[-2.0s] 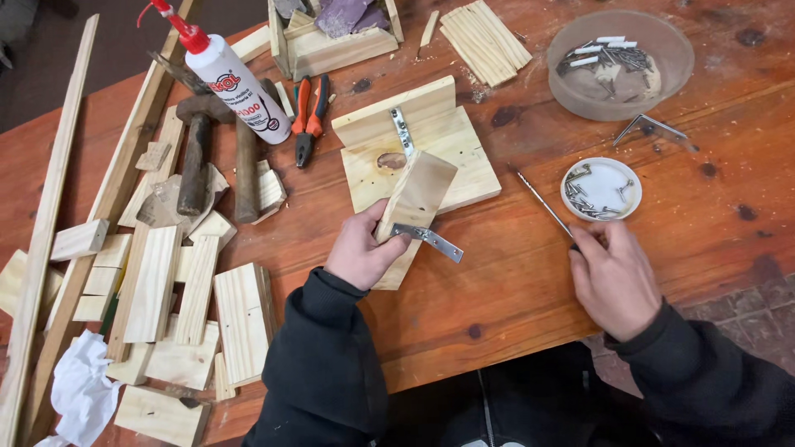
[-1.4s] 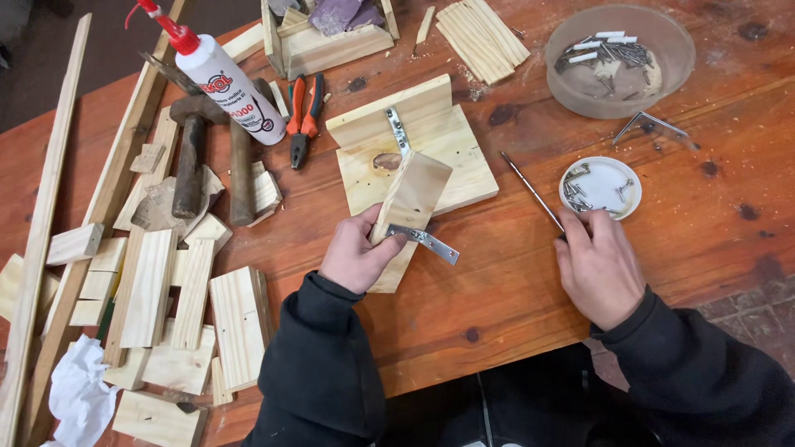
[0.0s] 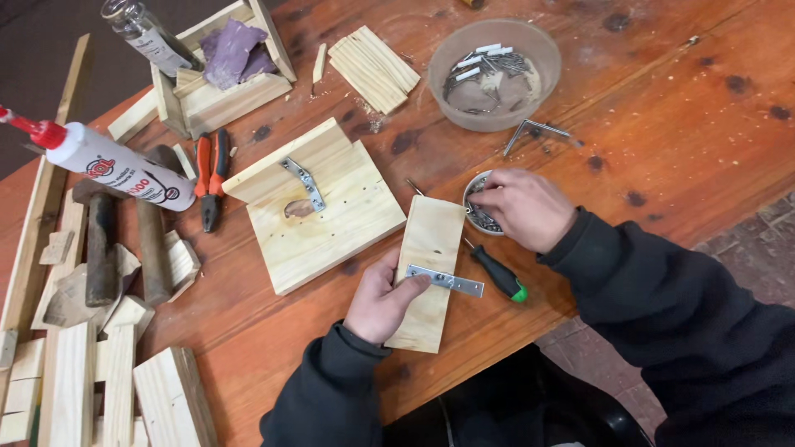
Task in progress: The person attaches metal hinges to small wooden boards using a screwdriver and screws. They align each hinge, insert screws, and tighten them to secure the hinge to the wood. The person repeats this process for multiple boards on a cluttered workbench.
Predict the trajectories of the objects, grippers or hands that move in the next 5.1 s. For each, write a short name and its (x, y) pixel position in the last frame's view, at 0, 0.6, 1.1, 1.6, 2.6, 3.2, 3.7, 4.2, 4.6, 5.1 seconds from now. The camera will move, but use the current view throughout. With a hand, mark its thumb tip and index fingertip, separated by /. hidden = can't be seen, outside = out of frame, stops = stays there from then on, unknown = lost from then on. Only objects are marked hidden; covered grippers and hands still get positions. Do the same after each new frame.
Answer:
screwdriver with black and green handle: (470, 243) (470, 243) (470, 243) (470, 243) (470, 243) (467, 254) (467, 323) (468, 327) (464, 327) (462, 323)
small wooden board with metal bracket: (426, 269) (425, 269) (419, 266) (415, 265) (404, 269) (337, 264) (342, 266) (344, 267) stops
small metal screw: hidden hidden (406, 293) (403, 294) (410, 291) (348, 294) (363, 295) stops
left hand: (431, 275)/(433, 261) (424, 288)/(423, 267) (418, 298)/(420, 279) (416, 300)/(413, 281) (404, 296)/(401, 280) (332, 302)/(328, 273) (336, 302)/(333, 274) stops
right hand: (487, 205)/(475, 202) (477, 208)/(473, 200) (420, 292)/(408, 295) (408, 296)/(414, 302) (425, 295)/(436, 283) (491, 280)/(477, 255) (497, 330)/(481, 326) (498, 333)/(478, 332) (491, 333)/(475, 330) (485, 348)/(485, 319)

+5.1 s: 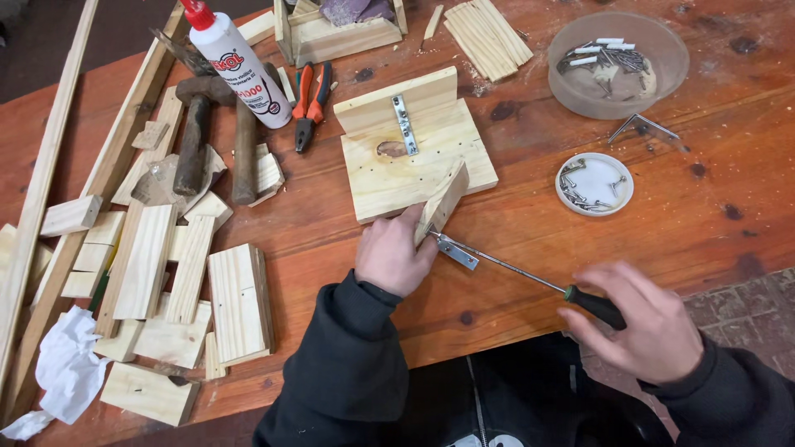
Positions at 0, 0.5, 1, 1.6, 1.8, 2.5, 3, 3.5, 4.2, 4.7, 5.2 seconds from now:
screwdriver with black and green handle: (544, 283) (546, 284) (541, 285) (544, 282) (544, 281) (535, 278) (534, 288) (531, 281) (530, 296) (526, 287) (520, 277)
left hand: (427, 239)/(424, 216) (431, 241)/(429, 221) (430, 240)/(425, 215) (431, 240)/(428, 212) (430, 242)/(426, 214) (429, 243)/(426, 216) (431, 246)/(426, 227) (431, 244)/(429, 227) (431, 252)/(429, 237) (429, 247)/(429, 237) (426, 249)/(423, 239)
right hand: (567, 308)/(574, 281) (565, 316)/(570, 276) (554, 325)/(573, 289) (566, 310)/(577, 291) (570, 302)/(579, 284) (564, 308)/(563, 285) (569, 311)/(547, 296) (563, 302)/(555, 288) (565, 317)/(543, 293) (556, 316)/(540, 291) (552, 315)/(533, 286)

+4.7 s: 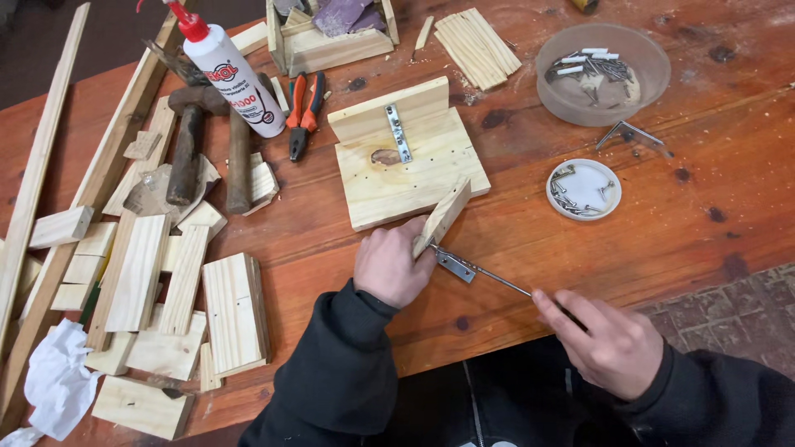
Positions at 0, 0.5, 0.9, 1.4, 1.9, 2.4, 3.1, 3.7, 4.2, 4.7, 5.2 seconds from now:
screwdriver with black and green handle: (522, 291) (516, 281) (515, 302) (558, 292) (555, 213) stops
small wooden board with metal bracket: (441, 221) (435, 219) (442, 224) (446, 226) (452, 230) (441, 239) (438, 257) (451, 254) (533, 242) (497, 249) (511, 219)
L-shaped wooden assembly with bracket: (406, 153) (406, 153) (406, 153) (406, 153) (406, 153) (406, 153) (406, 153) (406, 160) (413, 206) (402, 208) (435, 241)
left hand: (426, 252)/(426, 242) (423, 254)/(419, 244) (428, 255)/(420, 248) (430, 256)/(433, 228) (431, 258)/(419, 243) (422, 267)/(408, 253) (414, 223)/(403, 194) (393, 221)/(384, 195) (427, 267)/(402, 235) (301, 146)/(354, 166) (397, 237)/(375, 226)
right hand: (551, 319)/(535, 294) (547, 318)/(528, 289) (544, 320)/(517, 297) (574, 328)/(557, 323) (558, 236)/(559, 217) (553, 241)/(560, 221) (464, 259)/(444, 231) (474, 258)/(466, 237) (522, 227)/(517, 212) (492, 243)/(487, 227) (511, 214)/(513, 206)

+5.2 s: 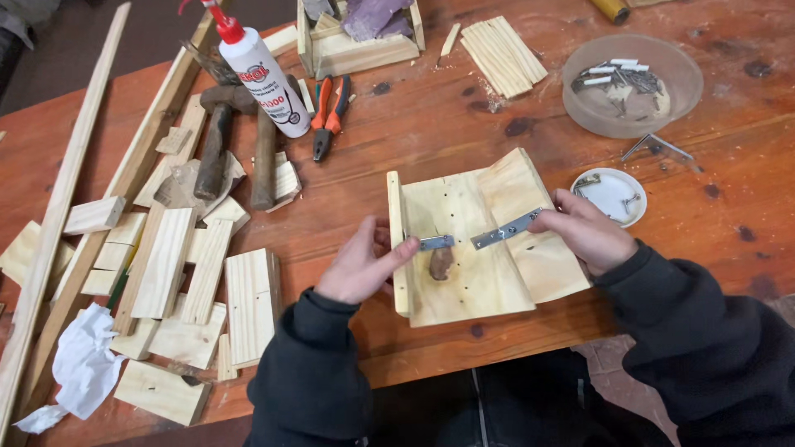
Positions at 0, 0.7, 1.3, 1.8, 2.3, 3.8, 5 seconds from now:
small wooden board with metal bracket: (533, 227) (510, 216) (504, 208) (493, 203) (486, 198) (530, 215) (530, 215)
left hand: (417, 240)/(394, 228) (404, 242)/(361, 205) (398, 218)/(389, 202) (389, 214)/(383, 202) (387, 216)/(382, 207) (619, 330)/(605, 307) (607, 256)/(597, 230)
right hand: (532, 222)/(534, 214) (505, 221)/(525, 193) (494, 212)/(508, 186) (486, 218)/(501, 173) (495, 222)/(510, 181) (645, 229)/(652, 197) (626, 245)/(619, 239)

